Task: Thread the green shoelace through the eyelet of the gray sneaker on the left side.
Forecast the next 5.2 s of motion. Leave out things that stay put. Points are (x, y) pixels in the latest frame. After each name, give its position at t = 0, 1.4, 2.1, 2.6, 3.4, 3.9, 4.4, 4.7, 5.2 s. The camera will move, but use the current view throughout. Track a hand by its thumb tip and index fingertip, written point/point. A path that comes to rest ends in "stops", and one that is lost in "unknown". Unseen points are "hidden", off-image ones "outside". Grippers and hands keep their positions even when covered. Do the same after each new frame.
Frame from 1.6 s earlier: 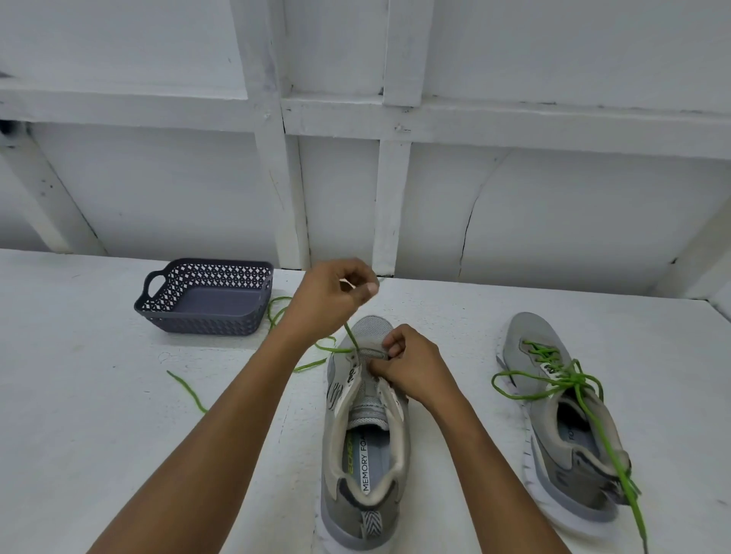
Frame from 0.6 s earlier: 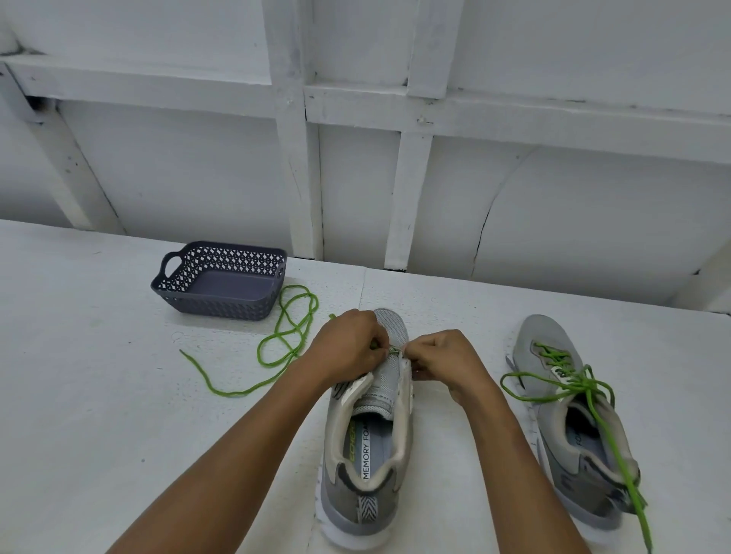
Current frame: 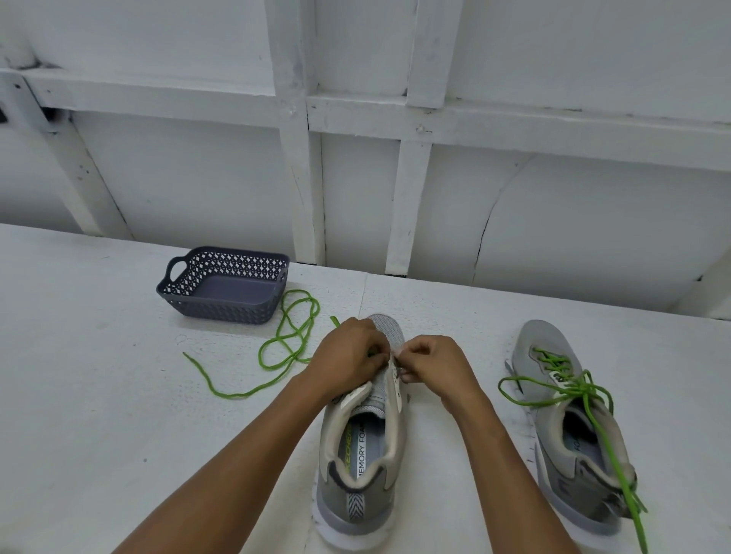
green shoelace: (288, 340) (311, 345) (307, 354) (330, 346) (327, 351) (362, 338) (372, 344) (349, 333) (384, 338)
gray sneaker: (363, 428) (370, 434) (384, 431) (377, 420) stops
left hand: (386, 353)/(388, 353) (383, 361)/(384, 337) (385, 360)/(383, 336) (299, 336)/(314, 325) (299, 333)/(309, 330) (346, 299)/(323, 333) (373, 308)/(370, 307) (327, 267)/(331, 279) (377, 343)/(374, 347)
right hand: (398, 351)/(396, 358) (425, 310)/(430, 333) (389, 337)/(404, 350) (410, 349)/(432, 321) (422, 374)/(411, 369) (390, 310)/(378, 316) (377, 291)/(376, 295) (393, 287)/(389, 288) (386, 281)/(383, 281)

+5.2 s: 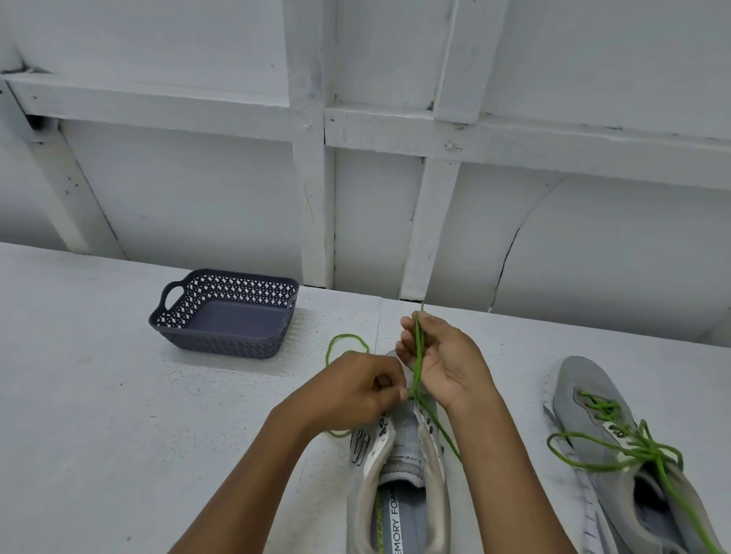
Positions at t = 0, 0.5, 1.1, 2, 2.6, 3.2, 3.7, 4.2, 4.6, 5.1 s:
green shoelace: (413, 383) (389, 405) (392, 396) (378, 390) (363, 375) (357, 388) (356, 370) (357, 373) (350, 366) (355, 373)
left hand: (406, 388)/(402, 393) (402, 319)/(405, 325) (408, 303)/(409, 304) (391, 295)/(381, 323) (342, 275)/(347, 275) (399, 334)/(393, 342) (344, 278)/(341, 289) (386, 328)/(370, 341) (350, 270)/(353, 283) (362, 283)/(355, 290)
right hand: (413, 315)/(411, 316) (404, 321)/(398, 324) (408, 315)/(406, 317) (406, 325)/(399, 340) (398, 335)/(391, 352) (396, 337)/(389, 350) (390, 338)/(386, 359) (387, 343)/(381, 363) (388, 349)/(384, 364) (392, 349)/(387, 364)

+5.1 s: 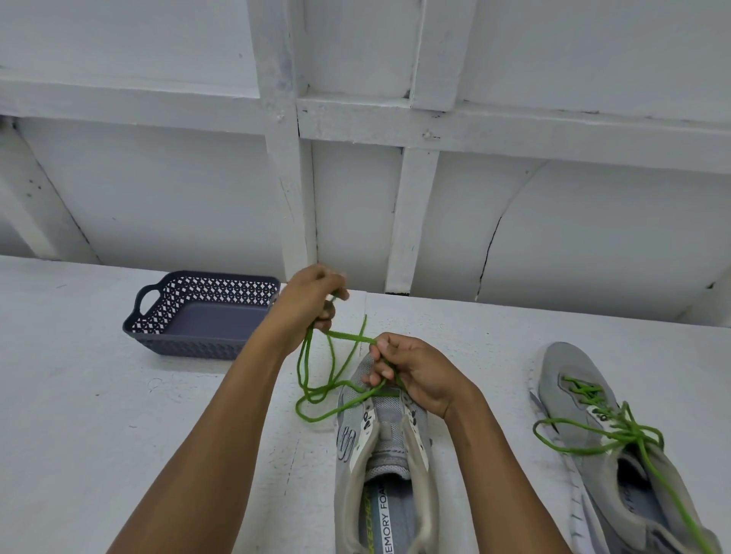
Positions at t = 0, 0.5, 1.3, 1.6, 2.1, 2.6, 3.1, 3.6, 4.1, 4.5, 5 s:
green shoelace: (340, 371) (341, 374) (331, 373) (330, 381) (326, 384) (330, 387) (334, 380) (348, 361) (351, 374) (338, 365) (332, 371)
left hand: (344, 279)/(337, 286) (363, 320)/(352, 336) (364, 302)/(344, 306) (358, 356)/(340, 368) (355, 366)/(333, 366) (352, 354)/(337, 367) (370, 327)/(356, 332) (354, 326)/(348, 326) (355, 356)/(359, 348) (334, 305)/(335, 306) (331, 286)/(330, 307)
right hand: (377, 345)/(373, 360) (374, 344)/(369, 364) (371, 349)/(364, 363) (372, 349)/(358, 359) (369, 353)/(357, 361) (362, 350)/(348, 357) (372, 338)/(363, 361) (468, 334)/(474, 333) (403, 344)/(400, 325) (396, 346)/(397, 325) (377, 324)/(369, 312)

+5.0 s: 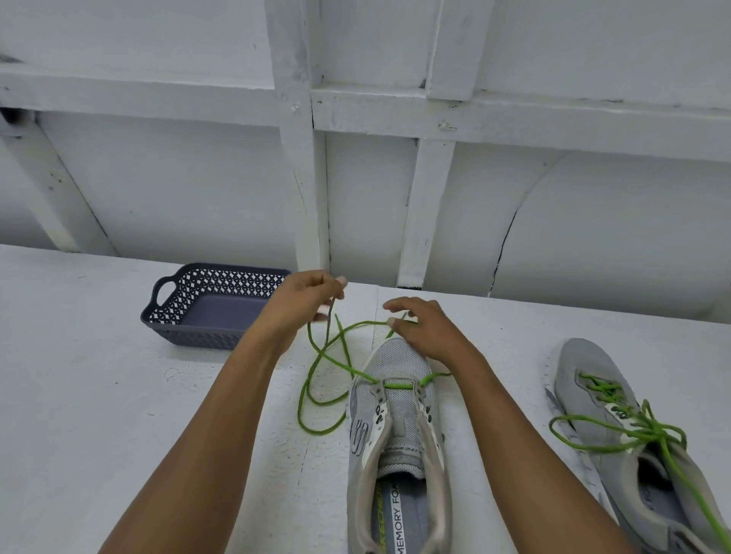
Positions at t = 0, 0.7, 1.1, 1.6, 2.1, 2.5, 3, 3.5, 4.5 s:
green shoelace: (345, 363) (346, 374) (378, 380) (387, 382) (382, 382) (406, 384) (417, 386) (417, 385) (446, 384)
gray sneaker: (399, 457) (399, 457) (399, 457) (399, 457) (399, 457) (406, 475) stops
left hand: (344, 279)/(343, 299) (344, 353)/(326, 341) (351, 365)/(327, 358) (354, 309)/(333, 302) (351, 319)/(345, 318) (402, 371)/(396, 374) (402, 388)/(406, 392) (406, 387)/(408, 390) (385, 388)/(391, 354)
right hand: (389, 318)/(382, 306) (376, 314)/(375, 316) (432, 287)/(440, 300) (426, 344)/(438, 352) (412, 365)/(436, 380) (434, 398)/(430, 406) (445, 402)/(429, 403) (432, 393)/(424, 398) (472, 343)/(481, 361)

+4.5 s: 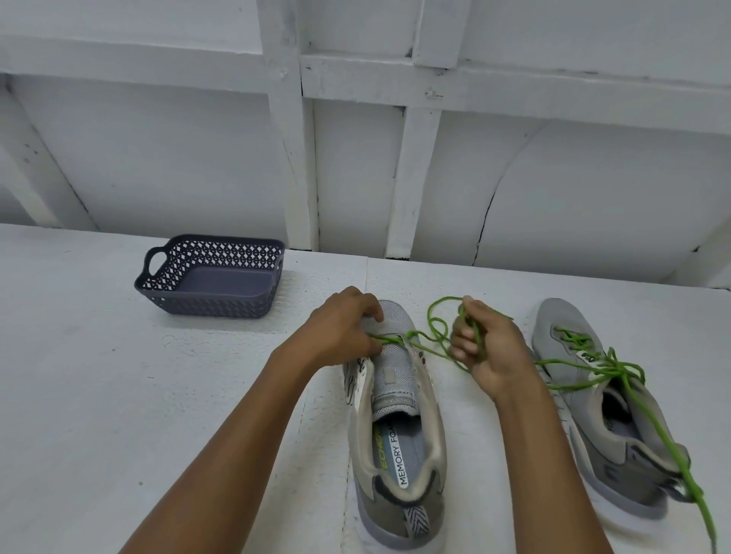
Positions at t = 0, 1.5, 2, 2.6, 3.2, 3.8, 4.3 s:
green shoelace: (434, 337) (455, 345) (458, 370) (461, 376) (460, 365) (455, 352) (456, 352)
left hand: (378, 345)/(382, 314) (387, 346)/(394, 319) (390, 339)/(394, 338) (399, 338)/(403, 337) (388, 309)/(394, 307) (402, 302)/(408, 265) (385, 284)/(389, 298)
right hand: (458, 299)/(466, 314) (435, 314)/(442, 319) (420, 348)/(425, 354) (426, 351)/(427, 355) (446, 311)/(456, 327) (419, 294)/(415, 292) (455, 297)/(448, 290)

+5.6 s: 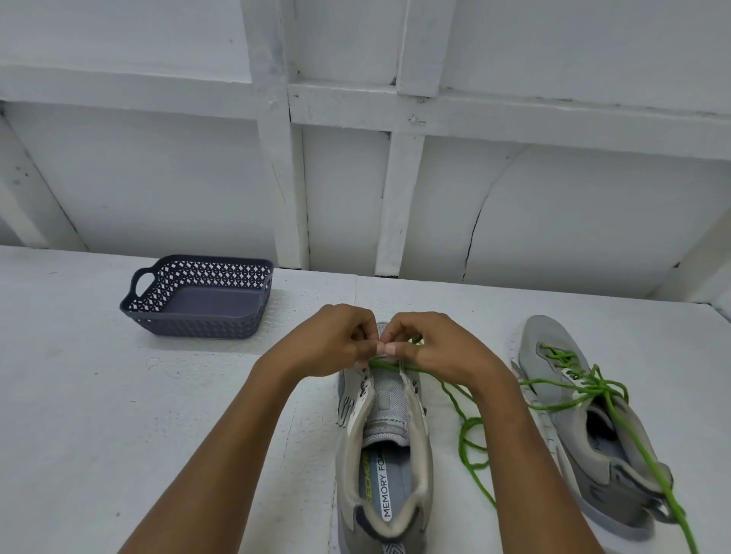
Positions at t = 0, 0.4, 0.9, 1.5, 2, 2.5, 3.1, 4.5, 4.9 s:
green shoelace: (445, 383) (441, 383) (452, 397) (470, 366) (413, 364) (416, 363) (407, 363) (370, 368) (368, 367)
left hand: (389, 346)/(373, 348) (384, 367)/(349, 389) (351, 369)/(354, 380) (359, 363)/(354, 381) (297, 298)/(296, 304) (301, 284)/(300, 296) (330, 338)/(324, 344) (341, 363)/(346, 376) (354, 365)/(356, 374)
right hand: (379, 347)/(381, 346) (392, 362)/(386, 361) (384, 367)/(379, 369) (365, 367)/(363, 372) (416, 367)/(423, 367) (429, 361)/(434, 380) (435, 358)/(446, 373) (382, 368)/(378, 366) (373, 359)/(375, 366)

